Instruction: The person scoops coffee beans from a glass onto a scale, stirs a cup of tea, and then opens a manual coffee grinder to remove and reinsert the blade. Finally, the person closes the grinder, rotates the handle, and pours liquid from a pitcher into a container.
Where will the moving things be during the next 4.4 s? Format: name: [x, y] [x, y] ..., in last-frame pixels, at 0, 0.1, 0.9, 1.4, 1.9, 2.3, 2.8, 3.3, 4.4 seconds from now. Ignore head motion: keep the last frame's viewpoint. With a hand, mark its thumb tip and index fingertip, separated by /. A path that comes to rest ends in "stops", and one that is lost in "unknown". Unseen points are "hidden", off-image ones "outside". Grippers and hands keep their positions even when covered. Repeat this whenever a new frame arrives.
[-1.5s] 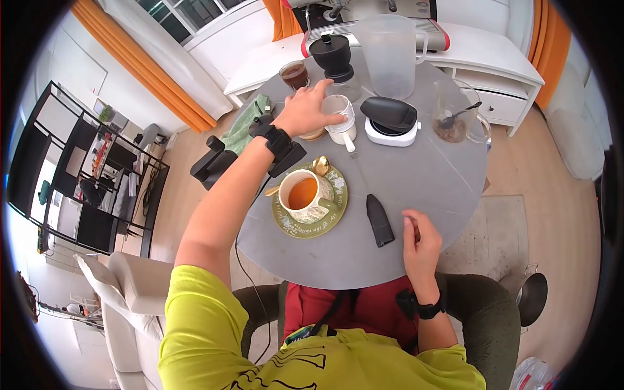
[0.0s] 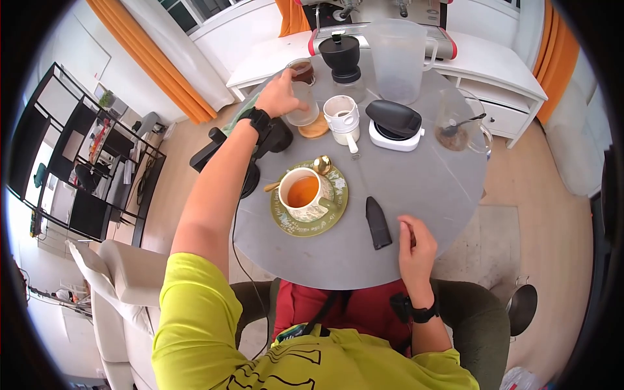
left hand: [307, 109]/[293, 75] [305, 107]/[293, 74] [311, 107]/[293, 78] [308, 109]/[292, 77] [309, 108]/[293, 78] [306, 105]/[289, 75] [310, 108]/[293, 79] [311, 114]/[295, 84] [237, 174]/[237, 186]

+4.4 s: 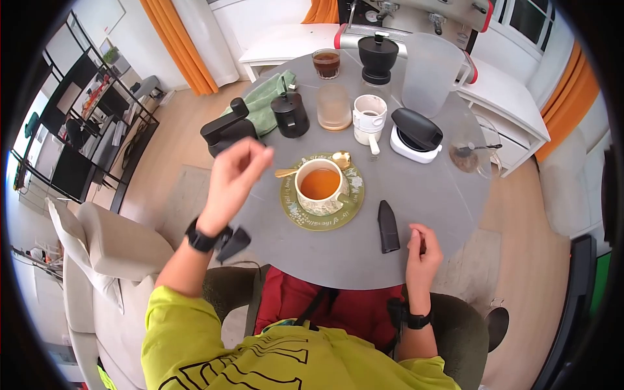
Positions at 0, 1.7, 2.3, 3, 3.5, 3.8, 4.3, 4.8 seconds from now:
small white patterned cup: [370, 113] [374, 99] [334, 77] [333, 83] stops
right hand: [416, 232]/[413, 229] [358, 103]/[377, 71] [321, 81]/[340, 51] [331, 95]/[330, 58] [322, 91]/[329, 56] [319, 89]/[328, 55] [285, 122]/[295, 130] [296, 108]/[303, 115]

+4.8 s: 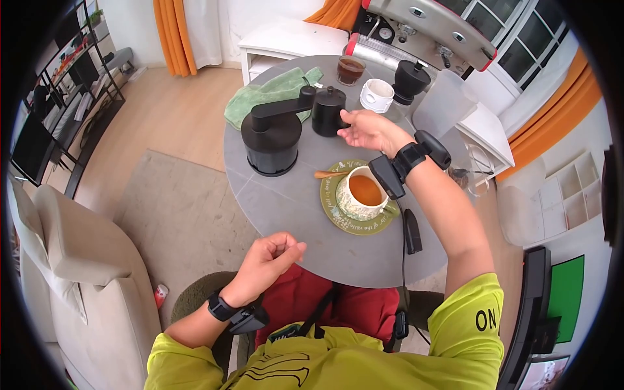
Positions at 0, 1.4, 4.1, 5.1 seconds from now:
black gooseneck kettle: [329, 111] [449, 172] [439, 141] [381, 71]
left hand: [303, 246]/[297, 258] [317, 263]/[309, 275] unknown
right hand: [340, 111]/[343, 119] [472, 162]/[477, 183] [440, 113]/[461, 121] [420, 79]/[418, 89]

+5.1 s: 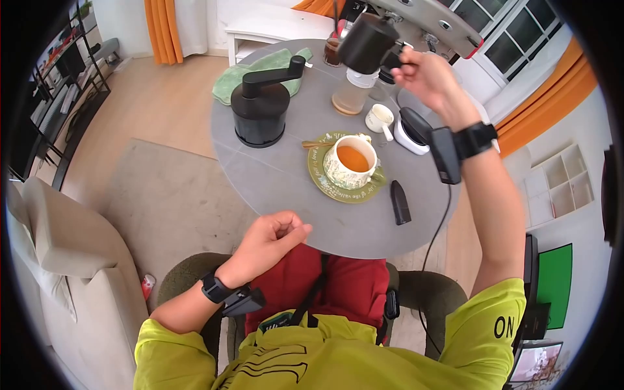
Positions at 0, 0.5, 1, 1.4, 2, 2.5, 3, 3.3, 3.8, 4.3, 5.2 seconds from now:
black gooseneck kettle: [368, 44] [307, 84] [307, 92] stops
teacup with green saucer and spoon: [348, 165] [348, 165] [348, 165] [348, 165] [348, 165] [351, 166] [354, 151] [353, 148] stops
large black hand-crank coffee grinder: [260, 110] [260, 110] [260, 110] [260, 110] [260, 110] [260, 110] [260, 110] [260, 110] [260, 110] [260, 116] [348, 207]
left hand: [307, 228]/[301, 240] [303, 224]/[297, 235] [301, 223]/[294, 235] [300, 223]/[292, 236] [278, 176]/[257, 143] [329, 189]/[325, 178] [328, 159]/[328, 153] [330, 156]/[327, 148] [271, 130]/[220, 100] [285, 134]/[238, 103] [355, 245]/[339, 181]
right hand: [405, 51]/[404, 59] [328, 85]/[328, 88] [327, 94]/[326, 96] [321, 95]/[321, 100] [415, 199]/[409, 194] [379, 216]/[366, 196] [370, 195]/[350, 182] unknown

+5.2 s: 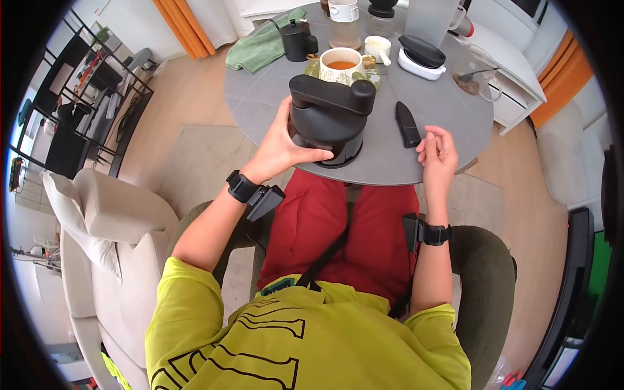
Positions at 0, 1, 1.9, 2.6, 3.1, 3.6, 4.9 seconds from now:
large black hand-crank coffee grinder: [329, 122] [334, 116] [341, 114] [339, 114] [334, 115] stops
left hand: [330, 155]/[308, 93] [332, 148]/[310, 77] [333, 144]/[312, 76] [329, 148]/[309, 81] stops
right hand: [430, 133]/[425, 129] [356, 97]/[369, 68] [384, 114]/[399, 88] [376, 128]/[396, 98] [350, 130]/[375, 93] [351, 136]/[384, 95] [373, 117]/[374, 86]

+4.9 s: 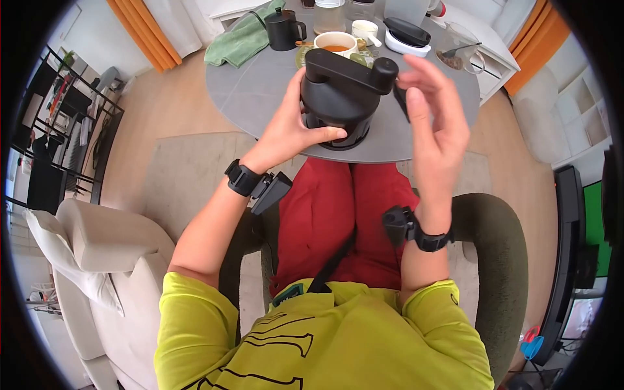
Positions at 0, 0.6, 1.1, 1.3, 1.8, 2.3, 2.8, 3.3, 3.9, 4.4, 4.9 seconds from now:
left hand: [345, 135]/[310, 66] [344, 133]/[309, 64] [342, 133]/[309, 63] [344, 135]/[310, 63] [343, 135]/[311, 65] [344, 135]/[309, 65] [345, 135]/[308, 66] [345, 135]/[309, 66] [344, 136]/[309, 65] [342, 135]/[310, 68] [324, 86]/[321, 64]
right hand: [408, 91]/[406, 61] [398, 76]/[394, 43] [417, 88]/[416, 62] [390, 92]/[398, 66] [318, 107]/[329, 65] [394, 86]/[392, 65] [420, 82]/[422, 60] [407, 101]/[421, 64] [415, 101]/[430, 67] [366, 132]/[397, 88] [334, 144]/[376, 82]

